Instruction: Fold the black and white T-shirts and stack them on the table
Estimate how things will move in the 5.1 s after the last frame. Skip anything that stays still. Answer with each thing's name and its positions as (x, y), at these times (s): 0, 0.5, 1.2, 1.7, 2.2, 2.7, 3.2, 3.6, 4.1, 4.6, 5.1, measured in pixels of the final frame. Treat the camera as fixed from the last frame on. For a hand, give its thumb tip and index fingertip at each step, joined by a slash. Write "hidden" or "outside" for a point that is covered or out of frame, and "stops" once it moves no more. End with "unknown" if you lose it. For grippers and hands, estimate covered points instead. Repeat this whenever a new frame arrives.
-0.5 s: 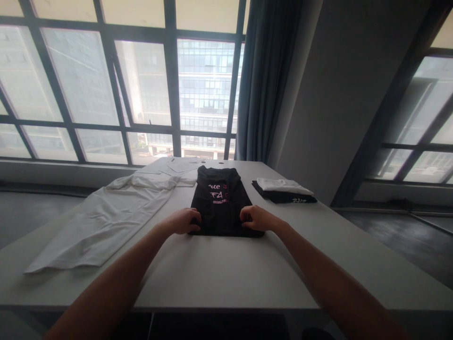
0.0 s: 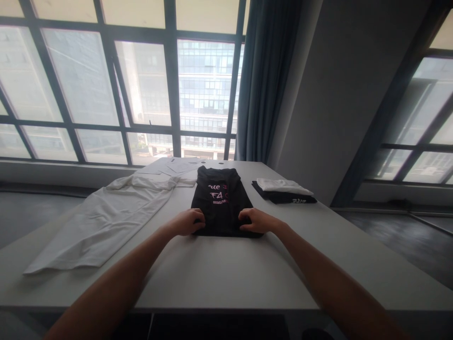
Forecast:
black printed T-shirt: (222, 201) (222, 202) (221, 201) (222, 202) (222, 202) (222, 201) (227, 213) (227, 224) (226, 222) (226, 220) (221, 217)
left hand: (204, 225)/(204, 227) (207, 230)/(206, 228) (214, 225)/(216, 218) (206, 241)/(213, 222) (191, 222)/(199, 217) (193, 221)/(202, 216) (204, 230)/(201, 223) (194, 235)/(198, 228) (197, 203)/(200, 199) (209, 208)/(212, 197) (219, 227)/(217, 215)
right hand: (241, 229)/(240, 224) (237, 232)/(242, 231) (230, 228)/(227, 214) (236, 221)/(234, 211) (259, 225)/(246, 212) (247, 214)/(246, 216) (250, 203)/(250, 207) (264, 212)/(255, 217) (250, 202)/(248, 202) (252, 203)/(248, 195) (221, 222)/(223, 211)

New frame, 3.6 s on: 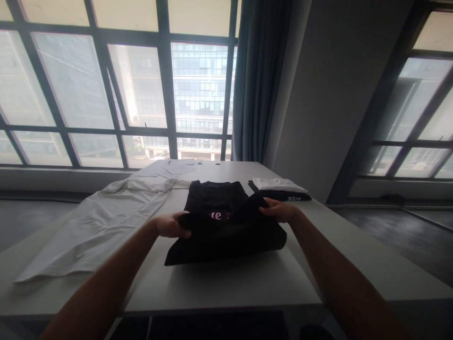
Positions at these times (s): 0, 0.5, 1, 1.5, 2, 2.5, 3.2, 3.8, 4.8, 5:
left hand: (190, 237)/(194, 229) (193, 204)/(196, 201) (205, 209)/(208, 198) (216, 228)/(214, 216) (202, 217)/(197, 206) (215, 224)/(216, 213) (206, 220)/(204, 209) (199, 215)/(193, 206) (184, 240)/(187, 236) (192, 223)/(191, 220)
right hand: (258, 211)/(251, 216) (246, 201)/(244, 202) (248, 202)/(244, 195) (218, 223)/(219, 211) (233, 211)/(238, 204) (228, 213)/(228, 202) (232, 214)/(235, 205) (242, 214)/(244, 205) (259, 222)/(250, 209) (259, 223)/(249, 210)

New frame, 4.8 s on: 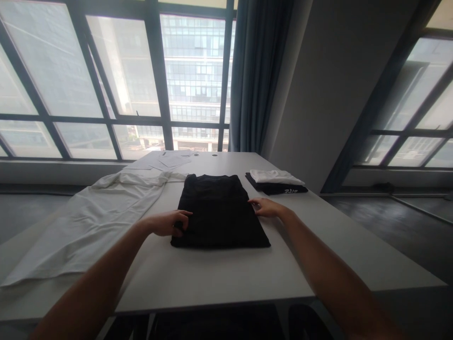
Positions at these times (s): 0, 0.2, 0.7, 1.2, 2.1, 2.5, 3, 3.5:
black printed T-shirt: (218, 212) (218, 210) (215, 204) (215, 201) (214, 194) (215, 203) stops
left hand: (179, 236)/(182, 232) (187, 219)/(187, 216) (189, 201)/(184, 201) (190, 203)/(185, 202) (186, 170)/(183, 172) (213, 198)/(215, 193) (201, 195)/(193, 190) (192, 190)/(187, 185)
right hand: (255, 216)/(246, 203) (255, 217)/(246, 203) (255, 219)/(245, 210) (247, 189)/(249, 189) (241, 169)/(243, 168) (212, 197)/(211, 189) (219, 193)/(227, 187) (232, 186)/(237, 184)

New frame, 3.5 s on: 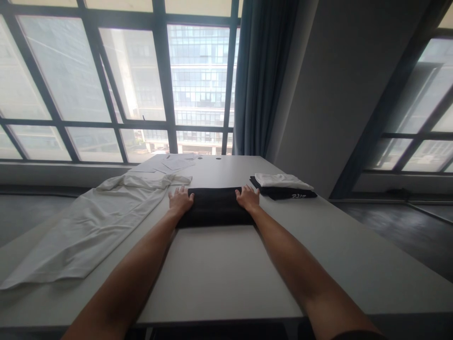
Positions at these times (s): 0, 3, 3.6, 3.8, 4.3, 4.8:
black printed T-shirt: (215, 207) (310, 215) (327, 219) stops
plain white T-shirt: (99, 219) (99, 219) (99, 219) (99, 219) (105, 218) (129, 213)
left hand: (195, 194)/(190, 189) (195, 201)/(191, 202) (191, 198)/(190, 202) (180, 199)/(177, 200) (155, 201)/(155, 202) (179, 201)/(181, 202)
right hand: (237, 190)/(241, 188) (339, 201)/(346, 201) (256, 188)/(261, 181) (235, 198)/(239, 194) (236, 199)/(237, 198) (235, 199)/(237, 198)

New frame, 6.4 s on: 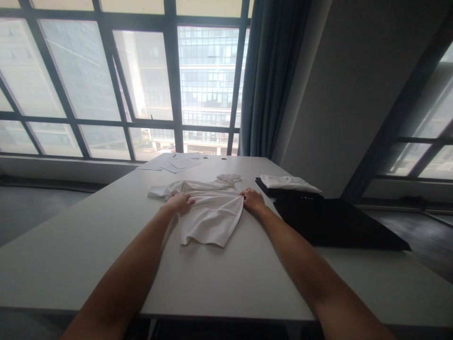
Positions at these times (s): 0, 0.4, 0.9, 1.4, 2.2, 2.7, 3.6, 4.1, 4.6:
plain white T-shirt: (206, 208) (209, 207) (209, 211) (212, 209) (216, 201) (211, 199) (209, 194) (212, 196) (216, 195)
right hand: (242, 197)/(239, 197) (246, 193)/(244, 193) (235, 204)/(235, 200) (242, 207)/(241, 203) (244, 189)/(244, 192) (234, 200)/(233, 192) (223, 201)/(224, 186) (228, 187)/(232, 179) (250, 192)/(248, 191)

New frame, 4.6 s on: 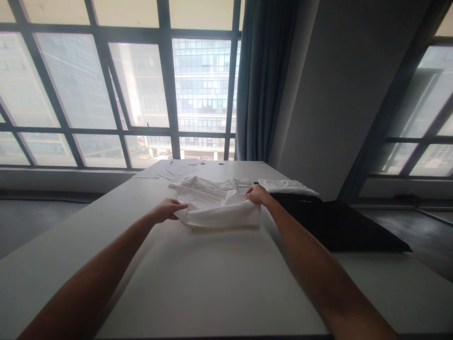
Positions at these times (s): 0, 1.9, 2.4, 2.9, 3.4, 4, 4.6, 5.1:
plain white T-shirt: (215, 203) (209, 214) (207, 213) (208, 210) (211, 214) (213, 218) (211, 223) (209, 234)
right hand: (248, 199)/(247, 197) (248, 211)/(248, 211) unknown

